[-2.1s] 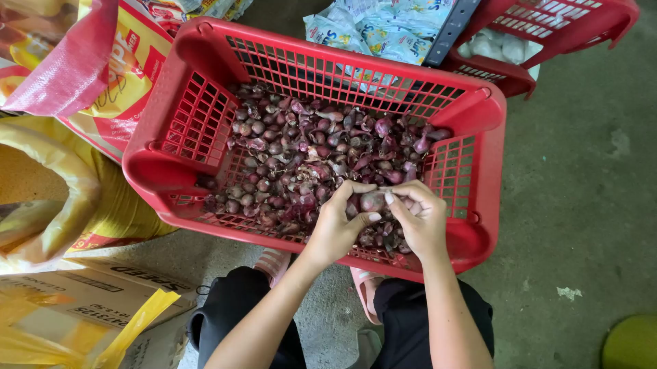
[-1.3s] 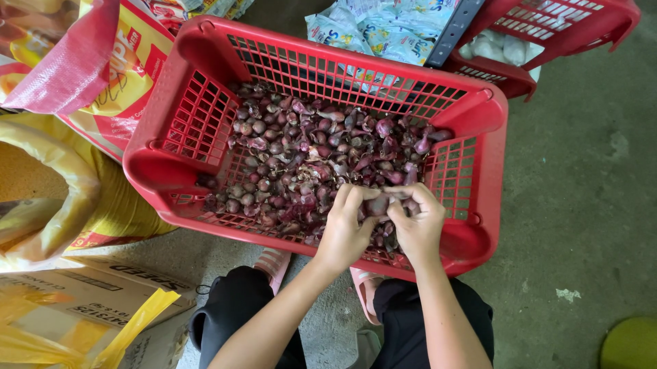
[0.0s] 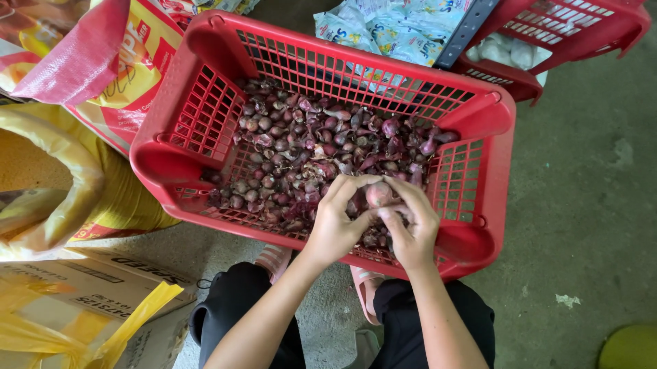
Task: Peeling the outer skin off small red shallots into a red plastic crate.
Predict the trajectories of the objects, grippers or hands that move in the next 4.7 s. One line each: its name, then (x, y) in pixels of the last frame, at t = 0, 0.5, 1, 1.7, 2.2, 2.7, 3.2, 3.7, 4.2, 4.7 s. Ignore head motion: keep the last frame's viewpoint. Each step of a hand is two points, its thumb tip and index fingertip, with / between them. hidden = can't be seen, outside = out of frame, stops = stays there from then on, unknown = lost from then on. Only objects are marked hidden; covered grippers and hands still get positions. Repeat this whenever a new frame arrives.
right hand: (382, 202)/(387, 176) (395, 195)/(395, 186) (392, 192)/(390, 187) (398, 193)/(397, 193) (402, 192)/(401, 190) (399, 195)/(396, 186) (398, 196)/(395, 189) (405, 195)/(399, 189) (396, 193)/(390, 186) (393, 195)/(387, 185)

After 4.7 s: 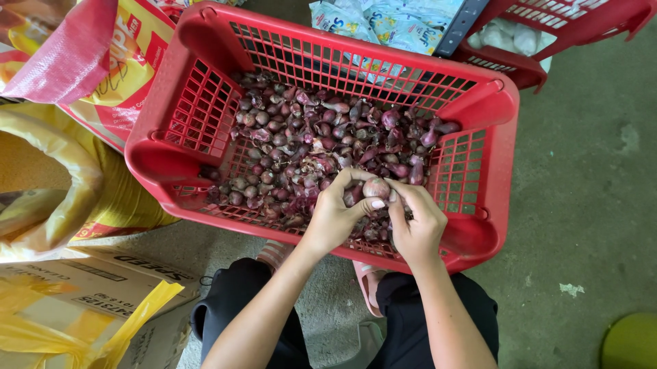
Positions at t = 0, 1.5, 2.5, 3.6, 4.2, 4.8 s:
left hand: (386, 202)/(377, 178) (382, 190)/(382, 183) (373, 184)/(368, 168) (370, 180)/(370, 165) (377, 186)/(379, 166) (371, 188)/(370, 162)
right hand: (393, 189)/(385, 179) (393, 189)/(386, 184) (385, 189)/(382, 182) (387, 184)/(385, 184) (397, 185)/(398, 186) (397, 183)/(378, 188)

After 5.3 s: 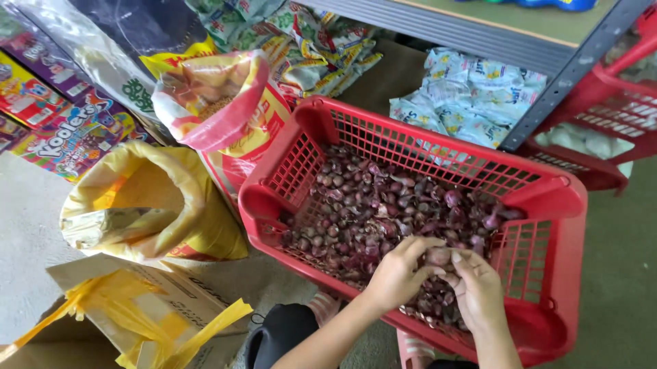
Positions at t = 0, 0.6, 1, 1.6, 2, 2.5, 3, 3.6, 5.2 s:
small red shallot: (438, 257) (447, 266) (445, 261) (440, 261) (440, 255) (451, 256) (444, 257) (444, 263) (421, 255)
left hand: (435, 272)/(439, 242) (431, 270)/(442, 257) (446, 278)/(442, 252) (430, 252)/(441, 261) (429, 255)/(439, 255) (440, 275)/(450, 249) (440, 262)/(439, 245) (436, 261)/(438, 254) unknown
right hand: (458, 256)/(449, 252) (458, 267)/(457, 257) (461, 270)/(474, 259) (485, 267)/(498, 258) (440, 258)/(441, 242) (442, 265)/(451, 239) (438, 272)/(444, 242) (452, 272)/(451, 251) (433, 272)/(425, 250)

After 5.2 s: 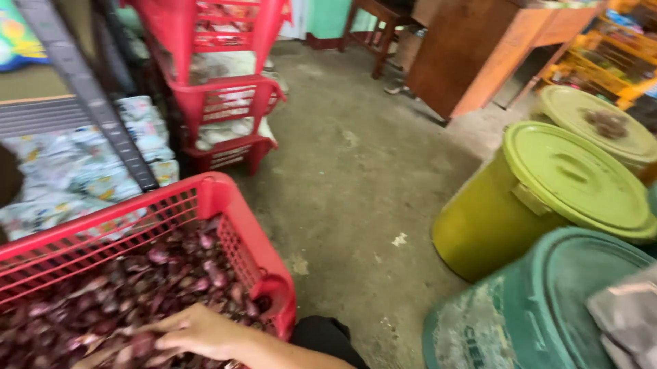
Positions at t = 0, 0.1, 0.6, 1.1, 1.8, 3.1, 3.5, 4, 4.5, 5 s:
small red shallot: (143, 344) (146, 346) (147, 357) (129, 355) (132, 357) hidden hidden outside outside outside
right hand: (167, 345)/(145, 335) (167, 347)/(144, 342) (164, 348)/(148, 337) (143, 362)/(140, 335) (158, 343)/(152, 332) (179, 308)/(173, 304) (185, 285)/(180, 285) outside outside outside

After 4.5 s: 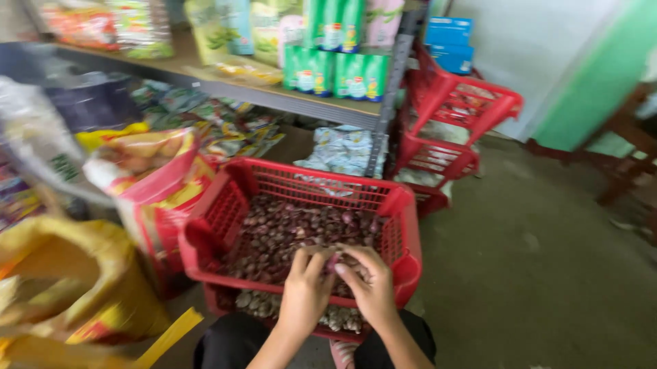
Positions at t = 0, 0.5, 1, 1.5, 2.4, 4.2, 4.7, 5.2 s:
small red shallot: (333, 262) (318, 251) (318, 248) (308, 249) (306, 255) hidden hidden hidden
left hand: (331, 276)/(333, 250) (305, 263)/(310, 244) (305, 259)/(309, 242) (307, 252)/(306, 242) (301, 253)/(299, 248) unknown
right hand: (339, 269)/(339, 247) (313, 257)/(317, 246) (316, 254)/(316, 247) (316, 253)/(314, 243) (305, 260)/(309, 248) (330, 272)/(324, 270) (284, 261)/(284, 264) (256, 253)/(273, 237)

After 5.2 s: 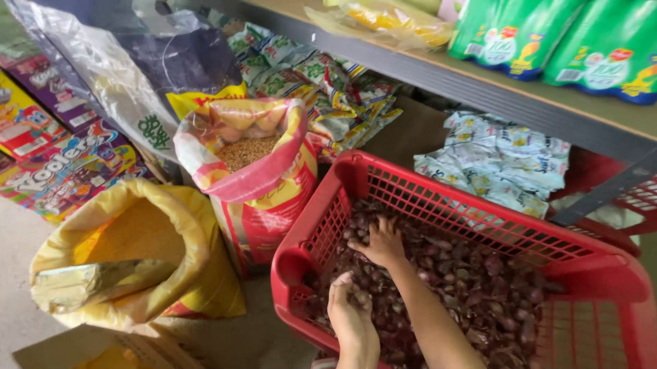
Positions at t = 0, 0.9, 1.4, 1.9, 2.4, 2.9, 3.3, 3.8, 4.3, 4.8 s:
small purple-pink shallot: hidden hidden hidden (390, 252) (483, 290) (479, 296) (477, 301) (463, 292) (466, 301) (454, 298)
small dark shallot: hidden hidden hidden hidden (480, 320) (470, 322) (476, 330) (480, 326) (479, 337) (459, 338)
handful of dry shallot skins: (358, 296) (338, 282) (336, 280) (352, 275) hidden hidden hidden hidden hidden hidden
left hand: (344, 283)/(349, 272) (325, 267)/(324, 259) (327, 270)/(326, 261) (347, 263)/(346, 253) (493, 313)/(503, 285) (472, 299)/(476, 297) (464, 300)/(477, 294) (470, 303)/(471, 281) (461, 292)/(474, 290) (446, 284)/(471, 291)
right hand: (352, 244)/(372, 228) (386, 274)/(378, 263) (344, 257)/(346, 235) (392, 257)/(393, 246) (492, 293)/(478, 287) (486, 289)/(475, 297) (489, 289)/(475, 293) (490, 290)/(476, 297) (479, 294)/(468, 305) (471, 296)/(457, 310)

